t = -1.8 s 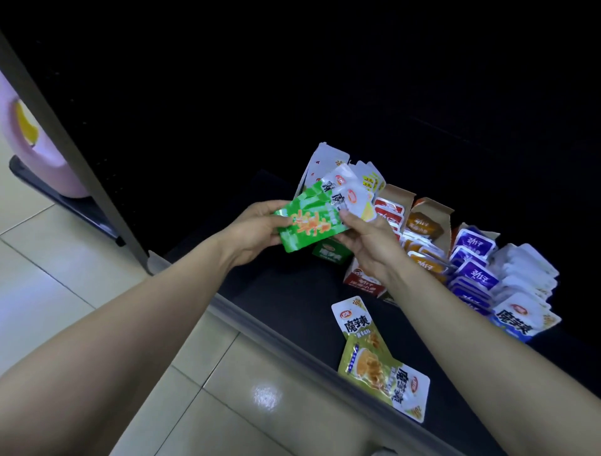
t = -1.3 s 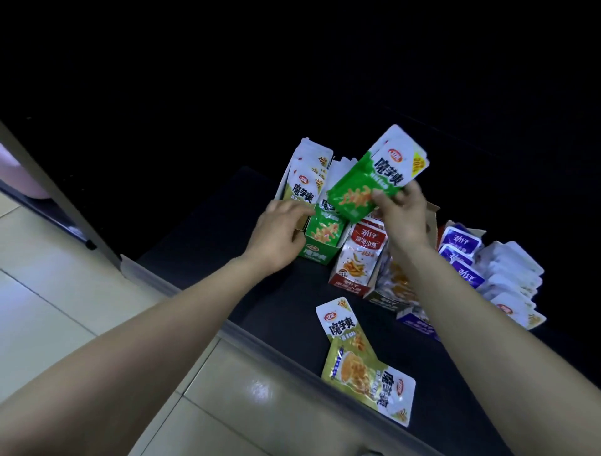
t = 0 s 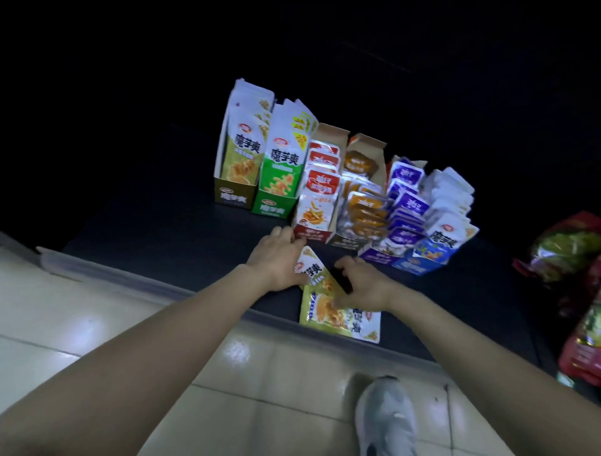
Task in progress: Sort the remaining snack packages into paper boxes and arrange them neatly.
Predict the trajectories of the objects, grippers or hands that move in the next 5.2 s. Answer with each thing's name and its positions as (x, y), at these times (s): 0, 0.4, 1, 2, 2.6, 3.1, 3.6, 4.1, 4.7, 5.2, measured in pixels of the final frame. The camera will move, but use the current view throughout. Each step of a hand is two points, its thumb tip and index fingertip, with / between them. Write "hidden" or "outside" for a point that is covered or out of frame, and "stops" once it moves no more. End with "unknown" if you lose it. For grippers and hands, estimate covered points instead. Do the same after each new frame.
yellow snack packet: (316, 275) (301, 261) (258, 235) (231, 249) hidden hidden hidden hidden hidden hidden
yellow snack packet: (340, 316) (327, 291) (291, 255) (261, 257) (245, 172) (232, 141) (229, 163) hidden hidden hidden
olive-yellow snack box: (242, 150) (242, 150) (242, 150) (242, 150) (242, 150) (242, 150) (231, 157) (213, 199) (225, 197) (220, 197)
left hand: (311, 276)/(304, 238) (293, 250)/(296, 236) (263, 230)/(263, 214) (256, 242)/(260, 241) (239, 186)/(239, 167) (219, 209)/(221, 165) (225, 202)/(221, 190) (217, 225)/(201, 201) (213, 199)/(197, 148) (203, 200)/(196, 148)
right hand: (332, 306)/(333, 269) (322, 298)/(332, 275) (296, 242)/(293, 239) (293, 226)/(289, 214) (268, 184)/(270, 190) (253, 152)/(251, 155) (250, 161)/(259, 127) (236, 198)/(260, 155) (244, 187)/(248, 142) (236, 186)/(227, 147)

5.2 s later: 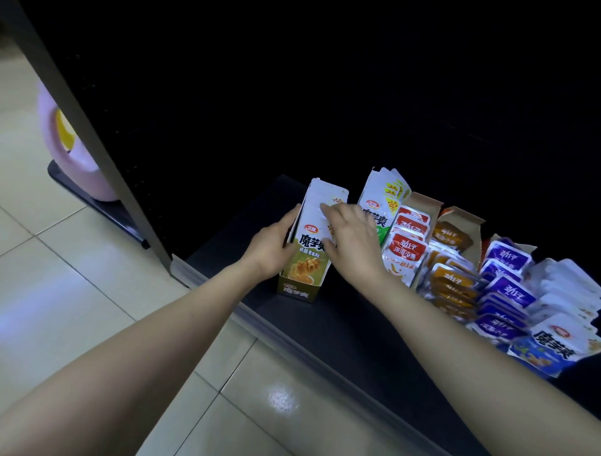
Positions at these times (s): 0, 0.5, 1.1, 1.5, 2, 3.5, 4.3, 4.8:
olive-yellow snack box: (311, 244) (302, 243) (304, 244) (313, 240) (310, 240) (298, 237) (288, 173) (286, 167)
left hand: (294, 243)/(299, 200) (293, 243)/(299, 201) (296, 243)/(298, 188) (305, 243)/(300, 188) (299, 246)/(294, 189) (272, 233)/(272, 242) (272, 217)/(267, 192) (272, 217)/(262, 185)
right hand: (324, 236)/(324, 202) (320, 234)/(315, 209) (310, 236)/(321, 189) (344, 215)/(343, 197) (319, 218)/(327, 179) (311, 252)/(331, 247) (291, 200)/(290, 195) (294, 193)/(293, 183)

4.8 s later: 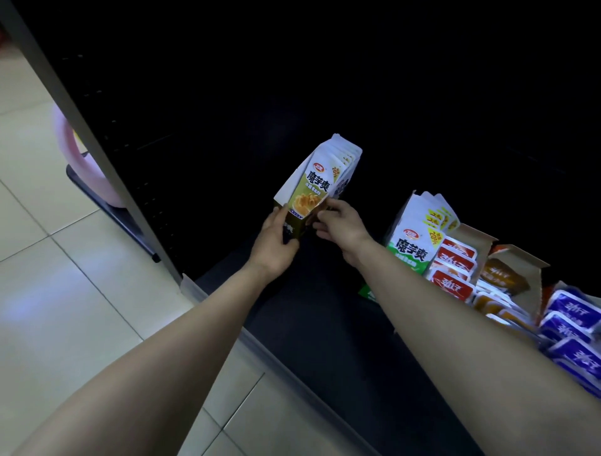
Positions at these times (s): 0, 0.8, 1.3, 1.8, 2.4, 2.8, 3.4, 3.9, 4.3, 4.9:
green snack box: (413, 246) (407, 261) (353, 294) (345, 296) (348, 305) (344, 304) (344, 302) (348, 308) (347, 303) (345, 304)
left hand: (294, 239)/(286, 202) (365, 271)/(371, 263) (310, 308)/(314, 291) (320, 292)/(324, 270) (341, 304)/(339, 276) (331, 310)/(343, 281) (336, 308)/(341, 274) (339, 318)/(350, 268) (345, 315)/(342, 299) (344, 314)/(348, 287)
right hand: (320, 214)/(320, 201) (386, 302)/(378, 281) (356, 312)/(340, 311) (365, 275)/(381, 238) (373, 286)/(370, 274) (363, 278)/(370, 242) (365, 274)/(368, 260) (369, 296)/(357, 288) (377, 269)/(385, 243) (365, 290)/(360, 286)

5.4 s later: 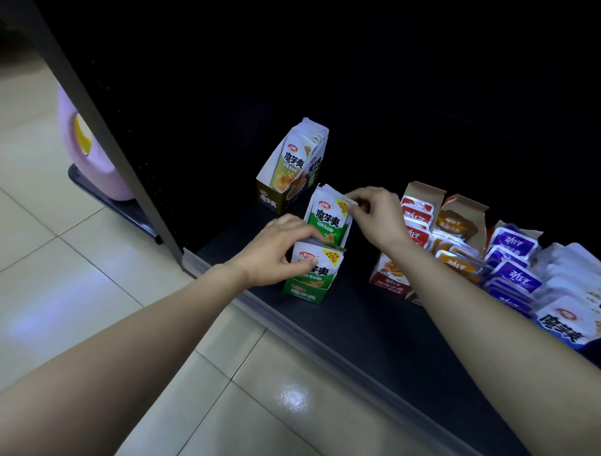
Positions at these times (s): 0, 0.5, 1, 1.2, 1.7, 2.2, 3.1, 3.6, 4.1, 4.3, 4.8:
green snack box: (318, 247) (317, 247) (318, 245) (319, 245) (319, 245) (321, 242) (319, 242) (319, 241) (319, 242) (319, 241) (321, 229)
left hand: (317, 256)/(321, 241) (315, 253)/(322, 233) (310, 251)/(305, 202) (318, 246)/(304, 197) (299, 238)/(305, 208) (312, 233)/(307, 200) (321, 247)/(323, 209) (318, 253)/(315, 226) (310, 269)/(311, 220) (311, 266)/(309, 218) (314, 249)/(298, 195)
right hand: (347, 202)/(344, 195) (331, 204)/(332, 196) (344, 203)/(339, 195) (340, 210)/(353, 175) (328, 239)/(337, 199) (337, 235)/(337, 195) (327, 243)/(326, 222) (342, 208)/(345, 188) (332, 205)/(336, 197) (318, 255)/(320, 228) (322, 240)/(329, 213)

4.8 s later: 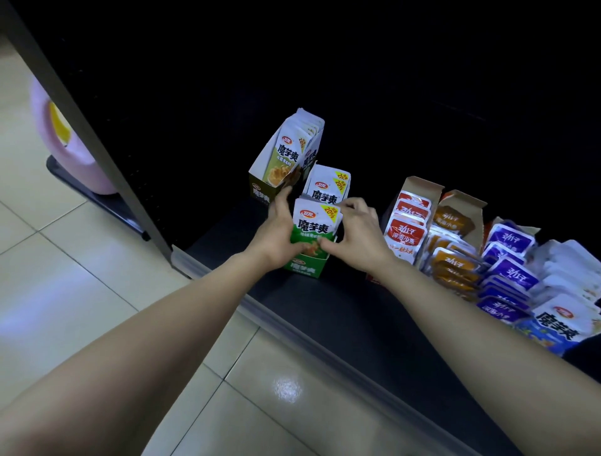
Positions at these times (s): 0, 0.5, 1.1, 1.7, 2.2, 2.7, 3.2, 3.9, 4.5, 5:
green snack box: (316, 226) (319, 223) (321, 223) (319, 215) (322, 188) (315, 177) stops
blue snack box: (562, 299) (562, 299) (562, 299) (562, 299) (562, 299) (562, 299) (562, 299) (562, 299) (554, 316) (570, 376)
left hand: (309, 247)/(293, 190) (293, 241)/(300, 208) (298, 238)/(303, 202) (288, 222)/(301, 189) (276, 206)/(270, 175) (288, 209)/(280, 175) (325, 212)/(335, 203) (436, 298)/(458, 269) (506, 349)/(532, 337) (570, 397)/(580, 327)
right hand: (318, 237)/(324, 209) (313, 220)/(338, 177) (313, 223)/(363, 169) (320, 217)/(339, 211) (325, 195)/(333, 197) (323, 176)/(326, 173) (364, 197)/(352, 182) outside (539, 343)/(533, 352) (586, 422)/outside

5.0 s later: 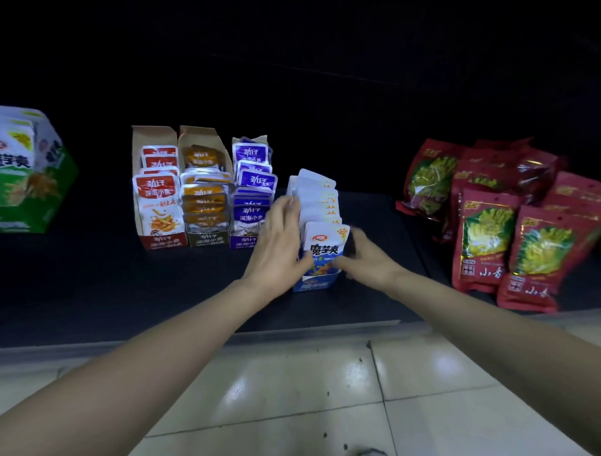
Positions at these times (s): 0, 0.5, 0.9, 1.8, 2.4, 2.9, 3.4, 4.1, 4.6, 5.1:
left hand: (311, 250)/(295, 197) (316, 262)/(296, 204) (304, 250)/(288, 200) (329, 245)/(329, 226) (326, 249)/(338, 229) (331, 251)/(326, 214) (329, 249)/(323, 209) stops
right hand: (332, 260)/(342, 231) (328, 243)/(336, 203) (327, 244)/(330, 210) (363, 226)/(348, 201) (326, 218)/(328, 216) (334, 196)/(327, 176) (327, 206)/(323, 208) (318, 196)/(317, 187) (319, 204)/(308, 202) (329, 180)/(330, 179)

